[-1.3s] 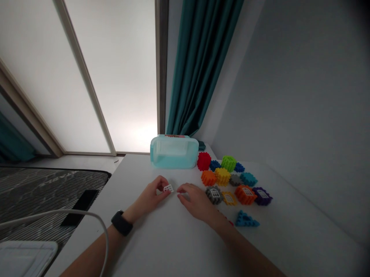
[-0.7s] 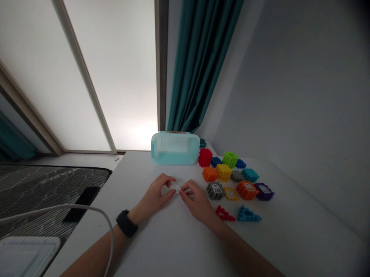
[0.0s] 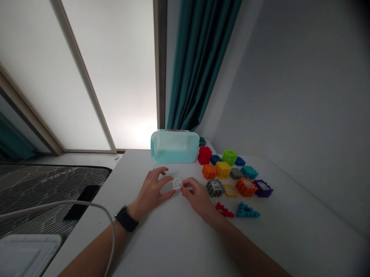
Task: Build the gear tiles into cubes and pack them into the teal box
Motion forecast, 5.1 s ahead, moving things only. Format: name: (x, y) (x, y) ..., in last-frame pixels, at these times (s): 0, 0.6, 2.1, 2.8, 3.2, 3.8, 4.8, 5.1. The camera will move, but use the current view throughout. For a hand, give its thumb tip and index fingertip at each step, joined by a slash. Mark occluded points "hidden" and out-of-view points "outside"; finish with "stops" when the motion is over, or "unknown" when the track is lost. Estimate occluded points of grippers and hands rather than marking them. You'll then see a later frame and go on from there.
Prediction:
white window tile: (177, 184) (177, 185) (179, 189) (180, 190) (190, 192) (257, 208) (266, 214) (264, 211)
left hand: (173, 189)/(172, 180) (172, 191)/(173, 182) (178, 194)/(175, 190) (178, 198)/(177, 188) (186, 202)/(186, 188) (216, 204)/(221, 203) (238, 209)/(244, 209) (239, 210)/(244, 209)
right hand: (182, 187)/(181, 187) (183, 192)/(178, 182) (184, 191)/(179, 187) (183, 196)/(179, 187) (195, 197)/(192, 187) (262, 215)/(256, 202) (273, 221)/(261, 213) (272, 221)/(262, 216)

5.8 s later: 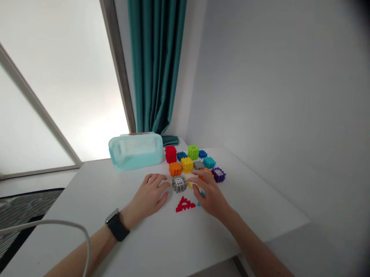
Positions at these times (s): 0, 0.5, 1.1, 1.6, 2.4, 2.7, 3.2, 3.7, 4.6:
left hand: (165, 193)/(171, 189) (142, 186)/(145, 177) (141, 191)/(146, 183) (125, 197)/(131, 191) (128, 201)/(131, 196) (128, 201)/(132, 196) (130, 199)/(132, 199) (127, 199)/(128, 187) (124, 198)/(125, 186)
right hand: (195, 187)/(188, 182) (157, 188)/(150, 184) (153, 201)/(144, 197) (150, 208)/(141, 206) (141, 195)/(141, 192) (139, 196)/(138, 191) (137, 194)/(135, 193) (138, 190)/(135, 185) (135, 195)/(131, 185)

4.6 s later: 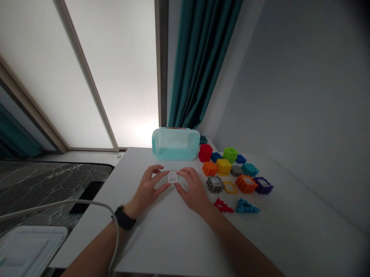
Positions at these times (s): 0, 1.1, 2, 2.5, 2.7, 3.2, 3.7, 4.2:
white window tile: (172, 178) (175, 180) (173, 181) (172, 182) (173, 182) (184, 186) (240, 198) (269, 207)
left hand: (167, 184)/(169, 173) (173, 183)/(174, 188) (172, 183)/(172, 184) (171, 188)/(171, 178) (172, 188)/(172, 179) (181, 192)/(183, 183) (215, 198)/(222, 193) (243, 205)/(249, 203)
right hand: (177, 183)/(174, 174) (180, 177)/(176, 176) (178, 184)/(173, 184) (176, 187)/(172, 177) (177, 188)/(173, 178) (189, 191)/(184, 180) (243, 206)/(237, 192) (274, 216)/(264, 203)

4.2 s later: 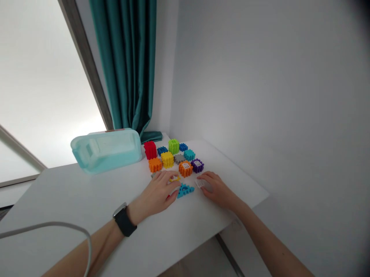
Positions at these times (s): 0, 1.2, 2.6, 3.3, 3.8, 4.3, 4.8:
white window tile: (200, 183) (198, 183) (193, 185) stops
left hand: (176, 193)/(181, 188) (176, 194)/(181, 190) (96, 203)/(102, 197) (97, 207)/(104, 196) (96, 207)/(104, 196) (93, 205)/(100, 197) (73, 184)/(77, 184)
right hand: (204, 189)/(197, 181) (201, 187)/(195, 181) (119, 207)/(113, 201) (119, 208)/(114, 199) (119, 209)/(114, 199) (119, 210)/(114, 200) (123, 180)/(120, 174)

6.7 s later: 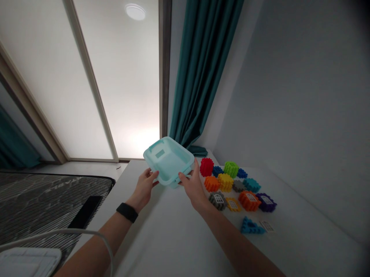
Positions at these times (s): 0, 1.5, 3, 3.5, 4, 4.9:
teal plastic box: (169, 162) (164, 162) (163, 170) (163, 171) (165, 170) (168, 167)
red gear tile stack: (207, 164) (207, 164) (207, 163) (206, 163) (209, 156) (153, 177)
left hand: (160, 171)/(159, 169) (141, 161)/(141, 155) (141, 168)/(139, 164) (141, 169)/(139, 164) (142, 169)/(140, 164) (144, 170)/(145, 166)
right hand: (180, 173)/(194, 159) (183, 177)/(188, 160) (209, 172)/(201, 156) (210, 173)/(205, 167) (209, 166)/(205, 160) (153, 187)/(151, 172)

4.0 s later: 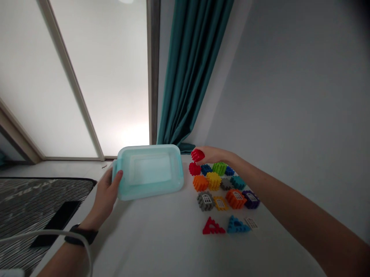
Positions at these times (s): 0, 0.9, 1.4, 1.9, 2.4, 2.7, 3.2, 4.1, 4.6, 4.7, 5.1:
teal plastic box: (150, 172) (153, 169) (155, 170) (158, 172) (160, 175) (160, 173) (160, 175) (154, 176) (153, 174) stops
red gear tile stack: (198, 155) (138, 178) (138, 180) (140, 182) (142, 182) (143, 182) (140, 181) stops
left hand: (123, 171)/(122, 165) (125, 173)/(127, 167) (125, 175)/(130, 166) (128, 178)/(133, 170) (129, 178)/(134, 171) (127, 177)/(133, 170) (126, 176)/(131, 169) (125, 176)/(127, 171) stops
right hand: (198, 166)/(194, 159) (137, 190)/(136, 172) (141, 183)/(136, 175) (141, 190)/(140, 176) (142, 192)/(142, 182) (142, 190)/(143, 181) (147, 185)/(143, 174) (201, 172)/(193, 158) (196, 176)/(192, 167) (196, 176)/(192, 168) unknown

